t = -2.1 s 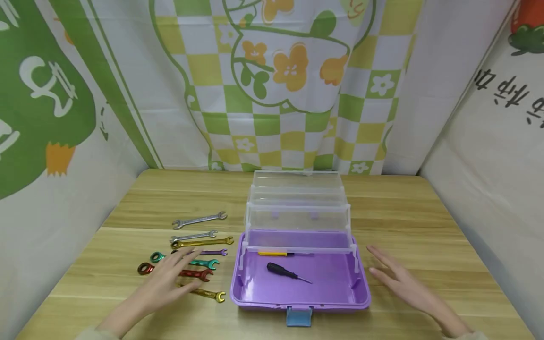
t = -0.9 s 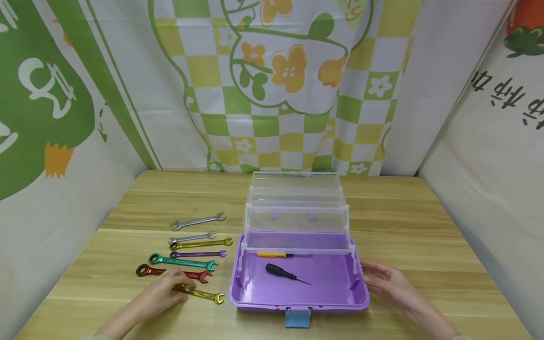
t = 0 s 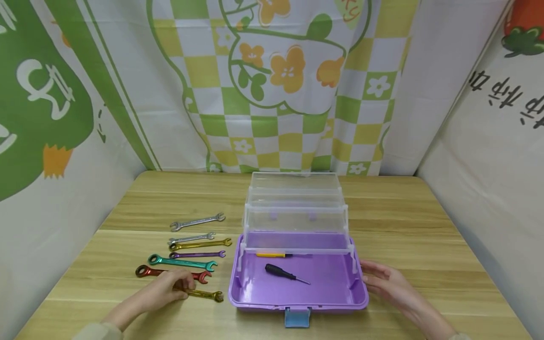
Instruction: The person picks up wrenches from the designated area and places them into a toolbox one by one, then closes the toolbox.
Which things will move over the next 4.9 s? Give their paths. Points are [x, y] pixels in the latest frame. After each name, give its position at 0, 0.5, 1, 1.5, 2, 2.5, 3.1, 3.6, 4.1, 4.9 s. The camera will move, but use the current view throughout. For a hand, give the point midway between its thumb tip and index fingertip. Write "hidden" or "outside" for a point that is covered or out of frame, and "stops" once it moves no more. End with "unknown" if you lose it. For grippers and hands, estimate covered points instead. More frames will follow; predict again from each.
gold ratchet wrench: [196, 293] [192, 287] [197, 262] [218, 245] [244, 231] [266, 225] [289, 226] [298, 229] stops
left hand: [187, 289] [181, 286] [186, 264] [208, 247] [233, 234] [256, 226] [277, 227] [286, 228] stops

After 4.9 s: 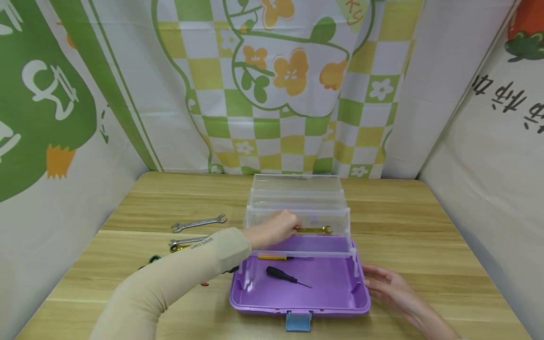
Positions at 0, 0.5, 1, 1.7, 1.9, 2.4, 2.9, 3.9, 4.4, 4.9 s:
left hand: [292, 230] [291, 228] [293, 227] [272, 231] [259, 234] [233, 244] [212, 256] [190, 270] [185, 272] [184, 274]

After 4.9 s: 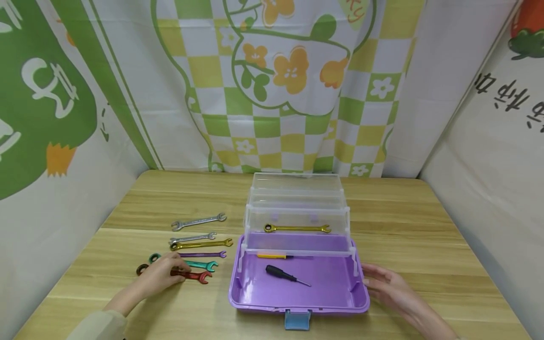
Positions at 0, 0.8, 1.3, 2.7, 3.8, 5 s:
red ratchet wrench: [175, 273] [174, 272] [170, 277] [186, 264] [223, 236] [279, 222]
left hand: [184, 272] [183, 273] [180, 276] [190, 265] [226, 239] [278, 225]

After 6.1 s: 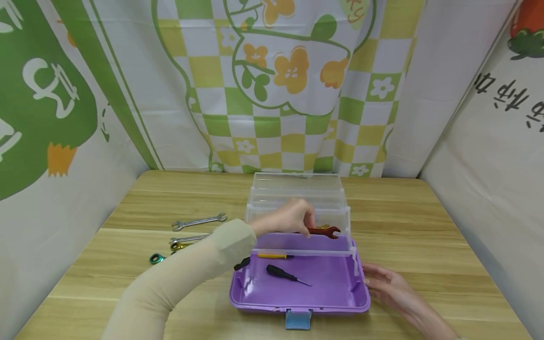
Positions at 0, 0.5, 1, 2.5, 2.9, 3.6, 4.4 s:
red ratchet wrench: [303, 230] [296, 235] [292, 235] stops
left hand: [302, 232] [298, 237] [294, 237] [294, 235] [293, 232] [284, 226] [253, 227]

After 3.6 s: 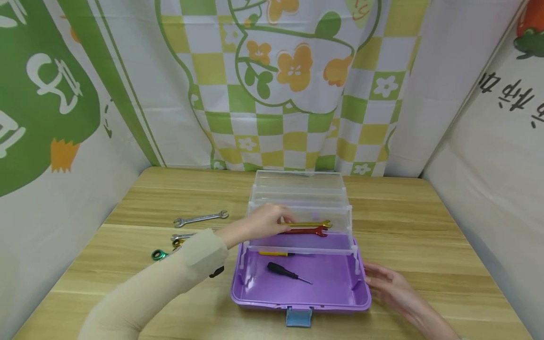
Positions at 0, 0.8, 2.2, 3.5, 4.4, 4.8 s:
green ratchet wrench: [160, 255] [160, 255] [160, 255] [186, 259] stops
left hand: [286, 225] [255, 225] [206, 248] [192, 258] stops

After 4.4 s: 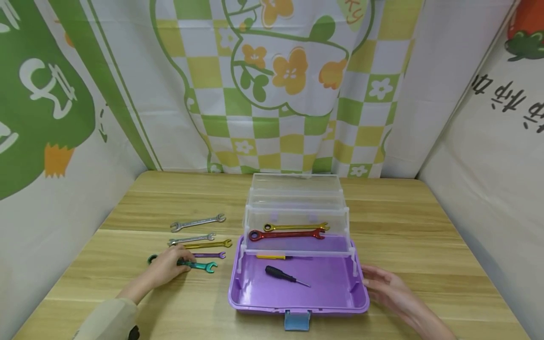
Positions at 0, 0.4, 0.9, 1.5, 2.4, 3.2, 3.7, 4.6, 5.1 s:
green ratchet wrench: [183, 263] [183, 263] [180, 265] [179, 267] [180, 263] [196, 255] [218, 244] [254, 229] [276, 225]
left hand: [188, 263] [189, 263] [186, 266] [185, 267] [181, 263] [196, 256] [218, 246] [253, 231] [272, 227]

